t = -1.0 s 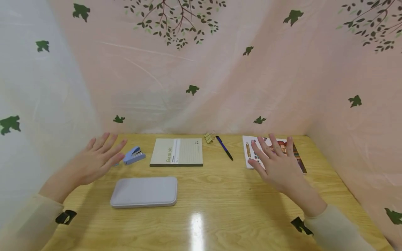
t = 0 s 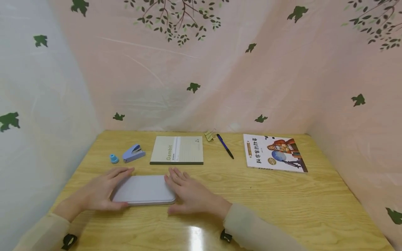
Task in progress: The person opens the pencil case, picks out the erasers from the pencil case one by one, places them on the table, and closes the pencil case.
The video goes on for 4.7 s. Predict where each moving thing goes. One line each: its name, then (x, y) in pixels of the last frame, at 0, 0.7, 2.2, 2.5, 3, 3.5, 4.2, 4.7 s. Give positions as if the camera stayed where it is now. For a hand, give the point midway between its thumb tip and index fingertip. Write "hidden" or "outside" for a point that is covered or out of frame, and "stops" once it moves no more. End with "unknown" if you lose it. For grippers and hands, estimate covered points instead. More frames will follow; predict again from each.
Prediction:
pale lavender pencil case: (145, 190) (144, 189) (144, 191) (145, 191) (147, 186) (148, 181) stops
left hand: (133, 187) (130, 188) (129, 187) (123, 181) (118, 179) (120, 178) stops
right hand: (167, 193) (167, 192) (168, 189) (171, 179) (176, 165) (178, 164) (179, 163) (180, 167)

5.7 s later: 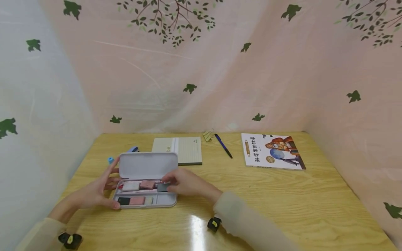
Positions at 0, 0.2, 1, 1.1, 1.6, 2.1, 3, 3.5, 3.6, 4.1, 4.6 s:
gray eraser: (164, 188) (163, 188) (163, 188) (163, 188) (162, 188) (163, 189) (195, 177) (204, 177) stops
right hand: (165, 186) (165, 187) (163, 188) (163, 188) (165, 188) (165, 189) (196, 177) (205, 177) (205, 176) (206, 170) (208, 165)

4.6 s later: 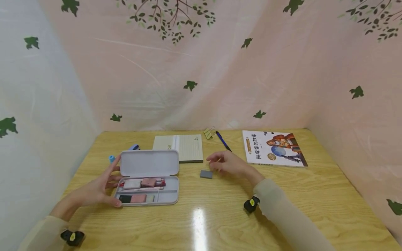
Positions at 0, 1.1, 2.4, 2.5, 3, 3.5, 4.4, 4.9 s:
dusty pink eraser: (148, 182) (148, 182) (149, 183) (149, 183) (149, 185) (157, 183) (221, 168) (230, 171)
right hand: (209, 163) (157, 182) (152, 186) (152, 186) (153, 186) (160, 184) (222, 168) (232, 171)

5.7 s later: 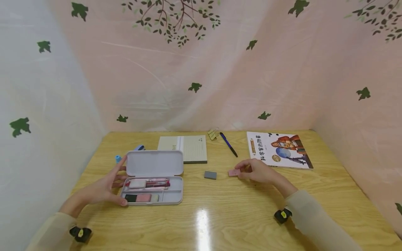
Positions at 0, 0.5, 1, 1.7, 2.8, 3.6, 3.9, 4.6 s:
white eraser: (138, 183) (138, 183) (138, 183) (138, 183) (137, 183) (137, 183) (138, 184) (157, 182)
right hand: (237, 172) (237, 172) (225, 164) (178, 168) (141, 185) (141, 186) (142, 186) (160, 183)

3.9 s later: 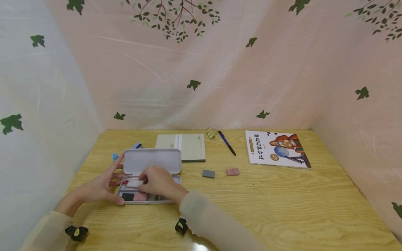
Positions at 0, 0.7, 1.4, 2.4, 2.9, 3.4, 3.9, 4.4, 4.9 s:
white eraser: (136, 183) (154, 181) (222, 163) (249, 170) stops
right hand: (139, 185) (157, 182) (227, 164) (253, 170) (253, 171) (254, 170) (219, 173) (172, 186) (149, 192)

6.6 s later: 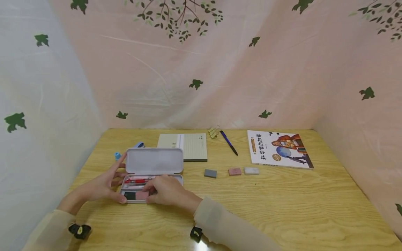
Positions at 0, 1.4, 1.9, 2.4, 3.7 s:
bright pink eraser: (143, 195) (203, 179) (211, 185) (211, 185) hidden
left hand: (128, 174) (129, 174) (128, 174) (128, 173) (129, 183)
right hand: (145, 197) (207, 178) (215, 183) (215, 183) (171, 194)

